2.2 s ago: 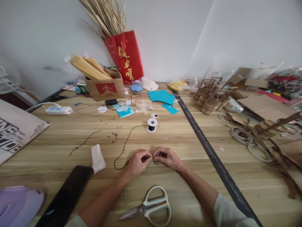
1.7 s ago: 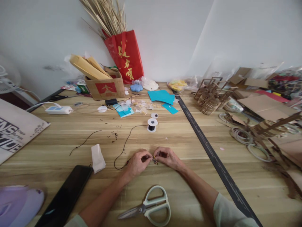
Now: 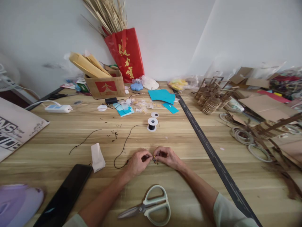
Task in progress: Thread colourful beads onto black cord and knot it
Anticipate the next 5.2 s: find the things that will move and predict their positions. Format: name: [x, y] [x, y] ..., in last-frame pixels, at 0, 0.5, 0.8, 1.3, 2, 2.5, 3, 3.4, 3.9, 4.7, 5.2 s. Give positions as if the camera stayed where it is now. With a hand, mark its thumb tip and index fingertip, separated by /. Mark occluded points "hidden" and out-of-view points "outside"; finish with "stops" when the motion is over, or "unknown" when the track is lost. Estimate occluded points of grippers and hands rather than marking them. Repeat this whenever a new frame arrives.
small dark bead: [153, 156] [153, 156] [153, 156] [154, 156] [153, 156] [153, 156] [153, 156] [153, 157] [153, 156] [150, 156] [144, 155]
left hand: [150, 158]/[152, 160] [150, 158]/[152, 160] [150, 158]/[151, 160] [150, 158]/[152, 160] [150, 159]/[152, 156] [149, 158]/[150, 159] [151, 158]/[152, 160] [150, 158]/[153, 159] [150, 159]/[153, 157] [150, 157]/[151, 158] [141, 157]/[145, 154]

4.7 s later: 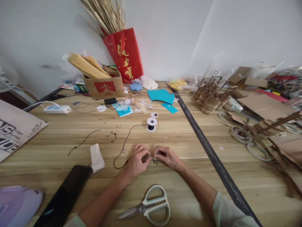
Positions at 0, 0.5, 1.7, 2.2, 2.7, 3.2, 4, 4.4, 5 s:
small dark bead: [150, 156] [143, 155] hidden hidden hidden hidden hidden hidden hidden
left hand: [149, 157]/[150, 158] [141, 157]/[144, 155] [141, 156]/[145, 156] [143, 155]/[148, 149] [144, 156]/[152, 150] [151, 158]/[153, 160] [147, 154]/[148, 157] stops
right hand: [153, 156]/[155, 158] [154, 154]/[156, 156] [155, 152]/[157, 155] [155, 152]/[157, 155] [155, 152]/[157, 155] [154, 155]/[156, 157] [151, 165]/[152, 159] [150, 159]/[152, 160] [159, 161]/[160, 159]

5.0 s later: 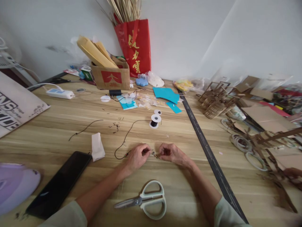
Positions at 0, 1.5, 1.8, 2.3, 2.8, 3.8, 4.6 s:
small dark bead: [159, 155] [158, 149] [157, 152] stops
right hand: [160, 158]/[161, 155] [159, 149]/[159, 151] [157, 154]/[158, 154] [158, 155]/[156, 155] [157, 152]/[157, 152] [155, 152]/[156, 152] [155, 152]/[155, 153]

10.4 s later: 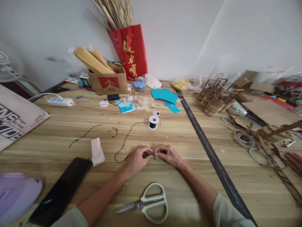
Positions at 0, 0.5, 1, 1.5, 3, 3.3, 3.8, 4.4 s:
small dark bead: [154, 153] [153, 153] [144, 151] hidden hidden hidden hidden hidden
left hand: [151, 156]/[153, 155] [152, 156]/[153, 156] [142, 153]/[144, 151] [147, 154]/[153, 148] [150, 153]/[150, 155] stops

